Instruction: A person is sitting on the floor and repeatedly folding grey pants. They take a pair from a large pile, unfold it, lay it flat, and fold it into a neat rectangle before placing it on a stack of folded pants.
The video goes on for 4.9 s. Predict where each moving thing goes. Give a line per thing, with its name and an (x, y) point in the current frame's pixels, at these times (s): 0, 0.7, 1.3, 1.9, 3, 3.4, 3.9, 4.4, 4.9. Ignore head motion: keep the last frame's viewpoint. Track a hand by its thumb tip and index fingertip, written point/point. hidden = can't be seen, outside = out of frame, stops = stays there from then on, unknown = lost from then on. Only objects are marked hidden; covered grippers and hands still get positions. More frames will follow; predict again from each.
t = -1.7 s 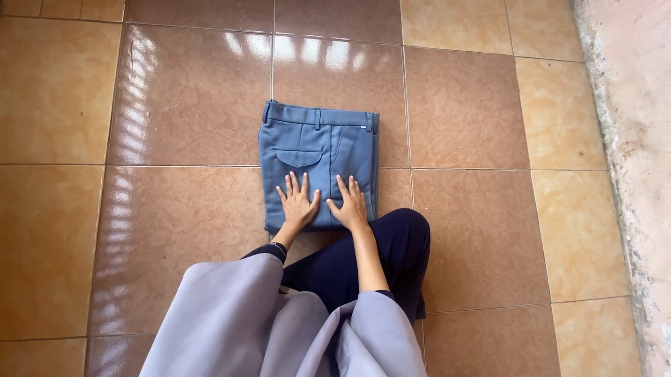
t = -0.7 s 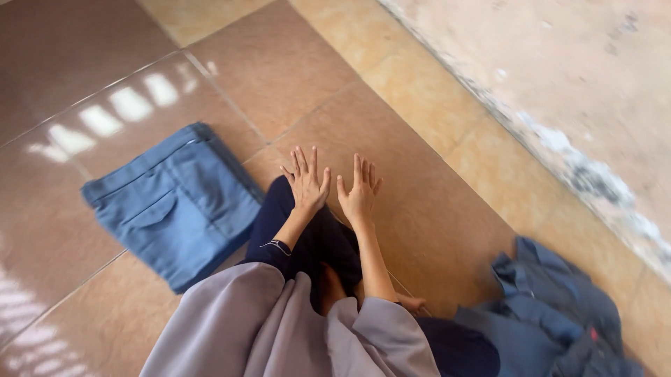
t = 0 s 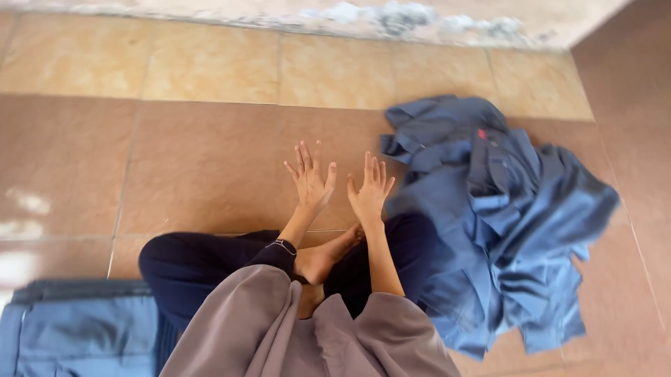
blue-grey pants: (558, 215) (558, 215) (558, 215) (551, 224) (519, 240) (489, 247) (488, 236) (472, 213) (400, 153)
left hand: (335, 165)/(320, 144) (470, 222)/(471, 195) (462, 243)/(457, 228) (453, 226)/(463, 238) (444, 244)/(463, 244) (475, 235)/(461, 212) (469, 238)/(463, 228) (433, 216)/(434, 208) (353, 180)/(339, 168)
right hand: (350, 177)/(368, 152) (467, 228)/(499, 223) (450, 247)/(470, 245) (458, 253)/(462, 238) (478, 262)/(489, 258) (426, 276)/(433, 262) (486, 275)/(529, 263) (485, 246)/(511, 229) (426, 183)/(442, 167)

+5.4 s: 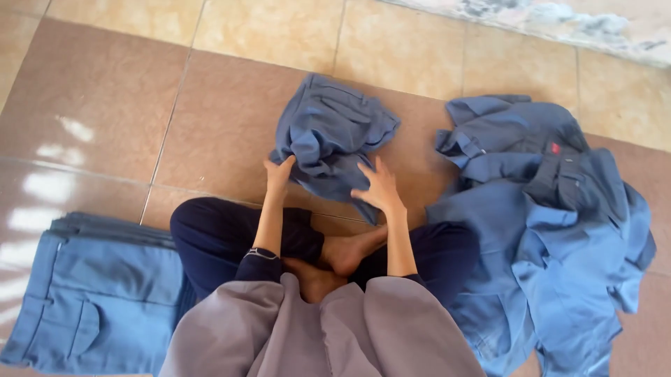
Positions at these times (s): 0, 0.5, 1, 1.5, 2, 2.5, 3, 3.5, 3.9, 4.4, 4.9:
blue-grey pants: (331, 138) (326, 144) (333, 158) (332, 167) (329, 166) (309, 169) (316, 174) (334, 186) stops
left hand: (298, 155)/(269, 154) (305, 175)/(290, 159) (336, 211)/(332, 204) (356, 143)/(330, 128) (299, 155)/(302, 156) (241, 161)/(235, 175) (273, 161)/(242, 174) (302, 188)/(307, 181) (306, 195)/(311, 185) (303, 209)/(292, 189) (305, 184)/(288, 183)
right hand: (347, 195)/(359, 165) (335, 197)/(348, 173) (357, 175)/(372, 171) (371, 187)/(378, 168) (353, 181)/(378, 169) (359, 186)/(377, 167) (383, 196)/(379, 188) (377, 165)/(387, 146) (357, 154)/(350, 152) (328, 173)/(344, 162) (321, 193)/(314, 169)

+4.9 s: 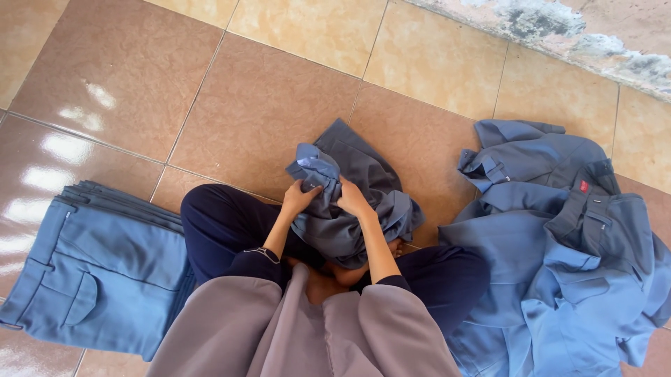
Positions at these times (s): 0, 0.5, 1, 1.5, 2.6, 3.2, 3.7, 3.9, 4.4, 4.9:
blue-grey pants: (351, 197) (343, 195) (348, 194) (344, 195) (380, 133) (334, 169) (353, 175) (336, 165) (318, 150) (318, 160)
left hand: (322, 186)/(304, 182) (276, 167)/(271, 164) (321, 168)/(289, 166) (294, 180)/(285, 172) (286, 123)/(291, 110) (289, 126)/(284, 163) (313, 139)/(315, 151) (271, 121)/(284, 122) (213, 104)/(226, 103) (217, 108)/(230, 103)
right hand: (336, 198)/(333, 172) (379, 166)/(389, 165) (384, 182)/(387, 178) (383, 188)/(387, 188) (438, 116)/(444, 107) (356, 157)/(359, 127) (318, 174)/(316, 150) (333, 177)/(332, 158) (409, 170)/(412, 175) (356, 240)/(355, 236)

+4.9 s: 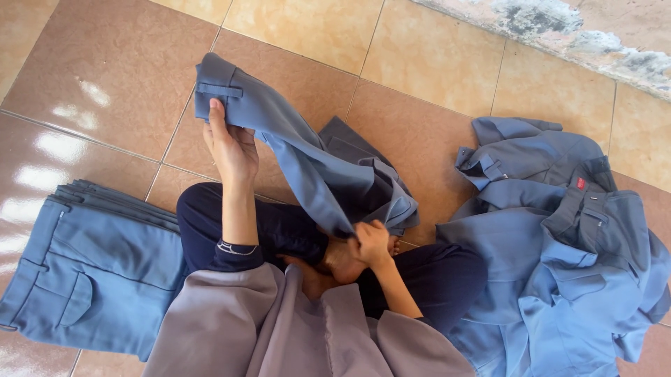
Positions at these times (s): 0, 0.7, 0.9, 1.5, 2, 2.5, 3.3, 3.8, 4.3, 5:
blue-grey pants: (315, 157) (302, 147) (305, 150) (329, 111) (332, 133) (331, 136) (266, 126) (282, 130) (314, 152) (324, 128)
left hand: (212, 104)/(225, 99) (189, 102)/(206, 98) (190, 104)/(201, 102) (202, 86)/(195, 84) (343, 200)/(343, 186) (288, 161)/(286, 159) (212, 60)/(211, 67) (218, 95)/(222, 74) (237, 92)/(232, 76) (218, 141)/(207, 134)
right hand: (353, 237)/(352, 233) (366, 209)/(367, 201) (382, 200)/(388, 192) (452, 176)/(463, 179) (384, 197)/(384, 193) (383, 189)/(386, 188) (419, 187)/(424, 188) (428, 219)/(438, 202) (452, 199)/(451, 192) (402, 200)/(403, 196)

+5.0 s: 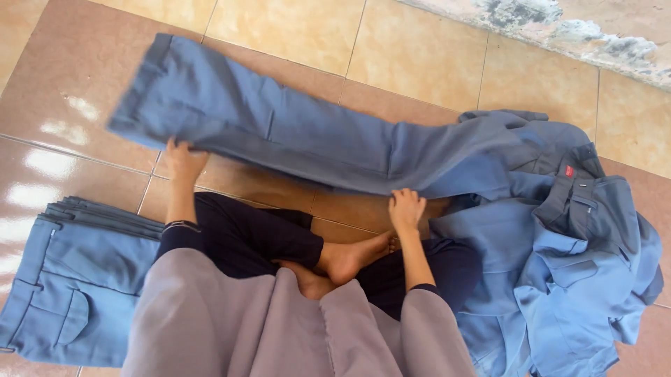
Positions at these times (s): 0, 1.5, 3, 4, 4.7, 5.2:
blue-grey pants: (309, 131) (246, 130) (245, 133) (245, 133) (243, 132) (237, 131)
left hand: (203, 150)/(192, 143) (262, 179)/(261, 157) (259, 176)/(245, 154) (316, 186)/(313, 184) (358, 191)/(359, 186) (300, 177)/(306, 173)
right hand: (392, 198)/(393, 194) (395, 199)/(407, 192) (411, 195)/(408, 190) (355, 201)/(359, 186) (355, 207)/(354, 196) (367, 204)/(379, 187)

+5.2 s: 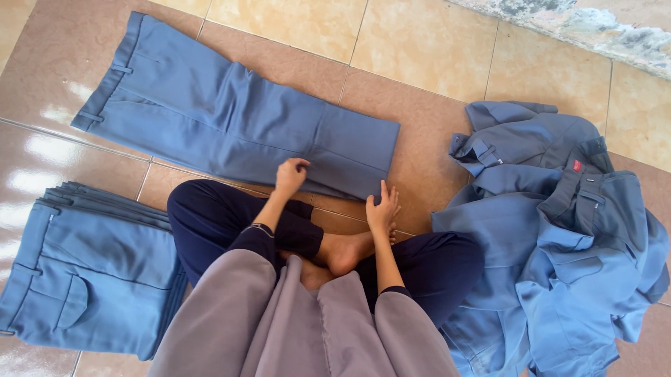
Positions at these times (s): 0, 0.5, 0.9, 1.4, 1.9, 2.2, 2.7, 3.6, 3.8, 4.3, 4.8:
blue-grey pants: (239, 120) (226, 116) (219, 115) (219, 113) (223, 116) (272, 120) (318, 135) (335, 140) (332, 138) (306, 134) (305, 133)
left hand: (303, 168)/(308, 164) (250, 155)/(250, 146) (238, 155)/(219, 143) (245, 160)/(221, 146) (254, 158)/(235, 147) (273, 160)/(265, 147) (264, 157)/(248, 140) (266, 161)/(252, 147) (264, 162)/(251, 148) (264, 161)/(250, 149) (335, 172)/(326, 169)
right hand: (370, 197)/(383, 179) (345, 200)/(357, 179) (334, 207)/(339, 182) (328, 199)/(331, 185) (360, 176)/(351, 170) (413, 168)/(408, 162) (435, 181)/(451, 186) (463, 195)/(475, 187) (430, 180)/(437, 180) (333, 187)/(333, 173) (375, 192)/(392, 185)

